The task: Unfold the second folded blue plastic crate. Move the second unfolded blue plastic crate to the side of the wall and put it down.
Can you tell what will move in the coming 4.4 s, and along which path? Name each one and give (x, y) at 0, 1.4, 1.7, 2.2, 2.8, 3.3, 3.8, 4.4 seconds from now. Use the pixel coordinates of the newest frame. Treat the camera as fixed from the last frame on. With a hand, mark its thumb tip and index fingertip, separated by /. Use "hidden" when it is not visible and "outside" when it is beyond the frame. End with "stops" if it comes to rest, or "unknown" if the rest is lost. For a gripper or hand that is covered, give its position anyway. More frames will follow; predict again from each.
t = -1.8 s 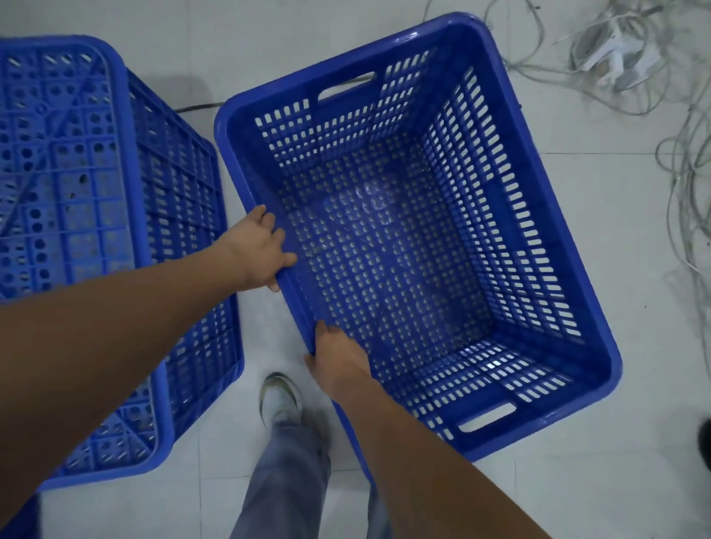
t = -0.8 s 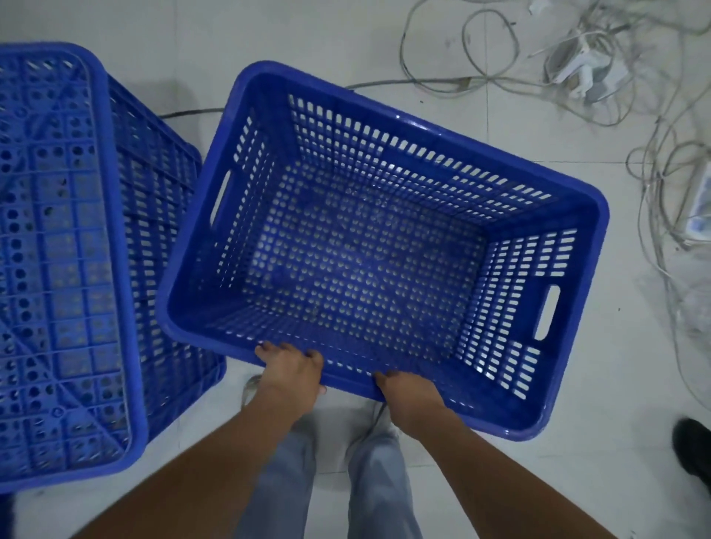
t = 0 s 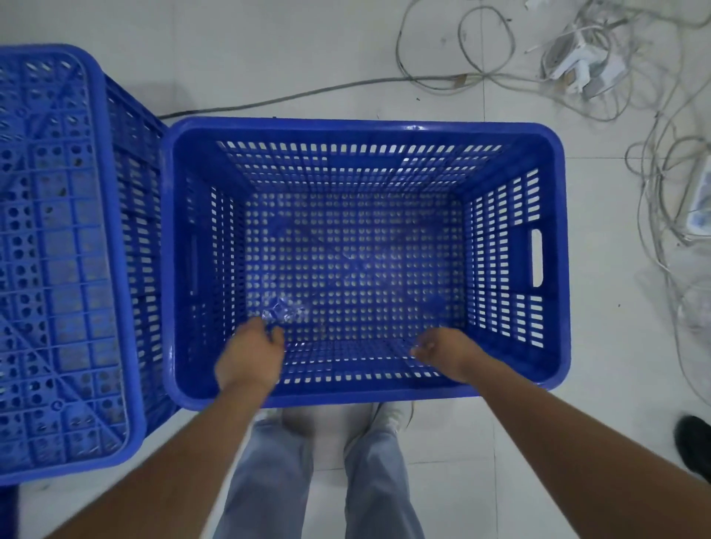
blue plastic crate with round base holes: (361, 262) (372, 308) (405, 338) hidden hidden hidden hidden hidden
left hand: (275, 323)/(266, 331) (183, 259)/(179, 284) (82, 238)/(30, 268) unknown
right hand: (411, 350)/(420, 345) (563, 294)/(580, 296) outside unknown

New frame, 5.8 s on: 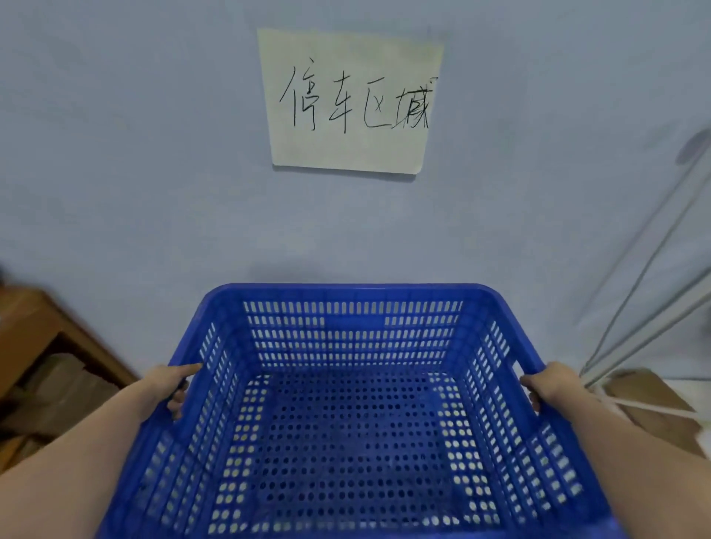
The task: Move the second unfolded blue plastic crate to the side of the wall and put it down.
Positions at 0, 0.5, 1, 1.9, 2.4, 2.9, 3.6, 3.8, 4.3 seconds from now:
blue plastic crate with round base holes: (355, 422) (359, 460) (352, 465) (354, 458) (351, 453) (347, 449) (348, 452) (350, 445) (372, 411)
left hand: (198, 371)/(179, 386) (225, 390)/(220, 400) (247, 401)/(249, 406) (253, 391)/(251, 399) (255, 390)/(245, 398) (255, 382)/(247, 387) (249, 384)/(242, 389) (257, 412)/(234, 396) (327, 353)/(324, 346)
right hand: (525, 384)/(532, 403) (497, 415)/(501, 429) (476, 410)/(477, 419) (455, 399)/(463, 407) (453, 404)/(460, 407) (461, 411)/(463, 402) (462, 406)/(468, 393) (453, 421)/(473, 404) (443, 374)/(449, 385)

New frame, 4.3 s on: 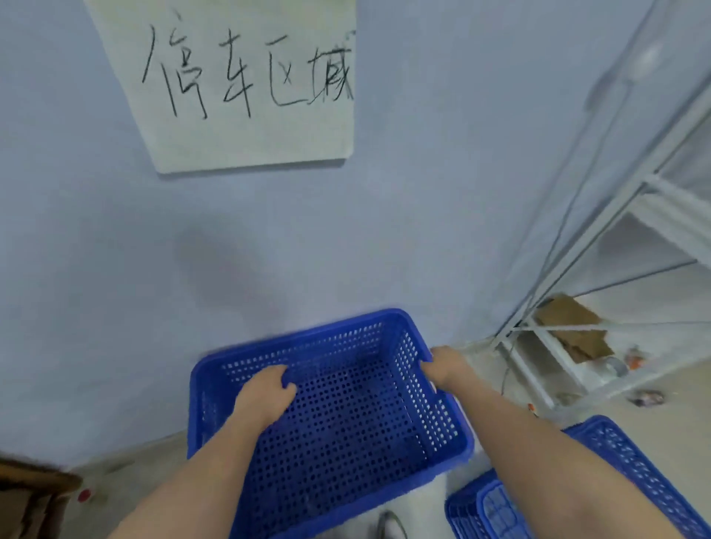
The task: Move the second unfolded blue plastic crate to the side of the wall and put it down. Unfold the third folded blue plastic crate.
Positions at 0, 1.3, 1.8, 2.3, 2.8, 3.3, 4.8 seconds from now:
blue perforated plastic crate: (589, 489) (589, 489) (589, 489) (589, 489) (611, 531) (611, 533) outside
left hand: (294, 381)/(286, 370) outside outside outside/(607, 514) outside/(560, 511) outside/(557, 512) outside
right hand: (423, 365)/(429, 373) outside outside outside outside outside outside

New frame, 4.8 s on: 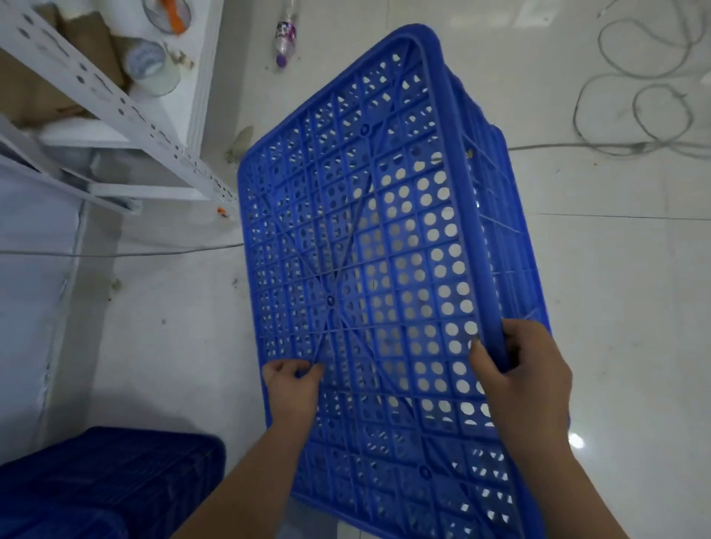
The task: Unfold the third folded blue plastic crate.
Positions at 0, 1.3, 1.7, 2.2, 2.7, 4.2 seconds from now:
blue perforated plastic crate: (389, 289) (385, 304) (376, 299) (361, 297) stops
left hand: (321, 364)/(315, 376) (283, 303)/(288, 311) (262, 300)/(275, 306) (253, 277)/(255, 268) (272, 336)/(254, 298) (287, 299)/(282, 304)
right hand: (470, 340)/(486, 337) (239, 379)/(262, 352) (243, 399)/(254, 377) (286, 324)/(274, 311) (441, 289)/(458, 319) (328, 327)/(338, 347)

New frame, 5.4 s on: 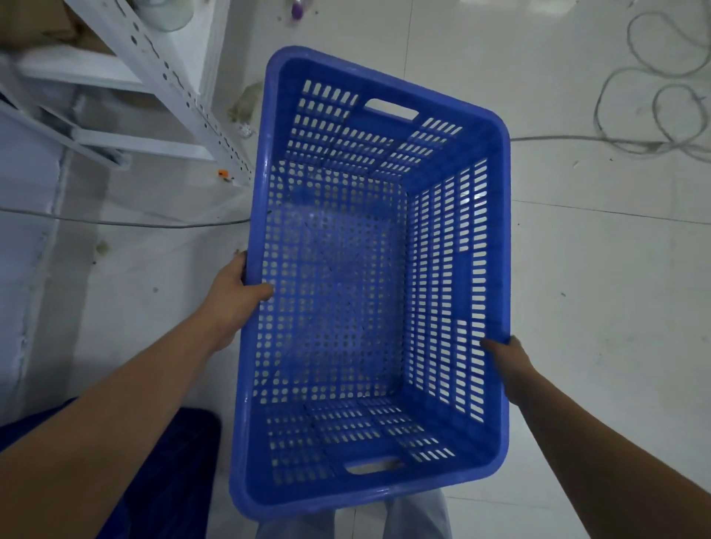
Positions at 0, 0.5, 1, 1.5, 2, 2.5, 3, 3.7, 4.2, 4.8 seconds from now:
blue perforated plastic crate: (370, 283) (391, 277) (392, 280) (391, 293) (384, 297) (392, 290) (399, 283) (397, 280) (394, 282) (387, 279)
left hand: (272, 287)/(271, 256) (295, 277)/(292, 255) (290, 287)/(278, 267) (281, 309)/(278, 311) (290, 358)/(288, 359) (315, 372)/(314, 376) (276, 277)/(242, 264) (276, 332)/(282, 306) (296, 378)/(290, 350) (339, 410)/(320, 386)
right hand: (478, 343)/(492, 343) (493, 337)/(513, 331) (491, 342)/(508, 329) (496, 342)/(523, 336) (503, 312)/(525, 297) (509, 280)/(532, 265) (296, 402)/(328, 365) (345, 425)/(349, 379) (398, 434)/(383, 391) (454, 417)/(419, 382)

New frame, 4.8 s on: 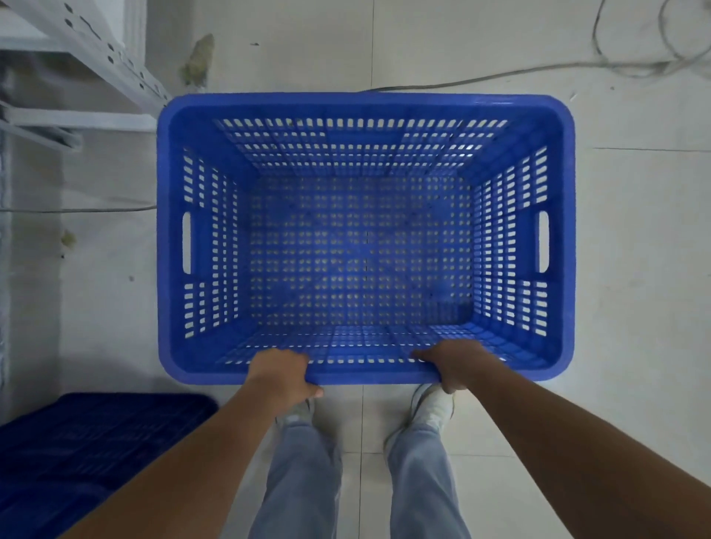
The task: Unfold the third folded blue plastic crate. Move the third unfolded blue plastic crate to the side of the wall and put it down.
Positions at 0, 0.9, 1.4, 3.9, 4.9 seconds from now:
blue perforated plastic crate: (366, 242) (355, 272) (355, 270) hidden hidden
left hand: (324, 385)/(304, 363) (199, 277)/(157, 258) (197, 289)/(184, 290) unknown
right hand: (447, 382)/(409, 349) (512, 253)/(510, 250) (530, 260)/(567, 250) unknown

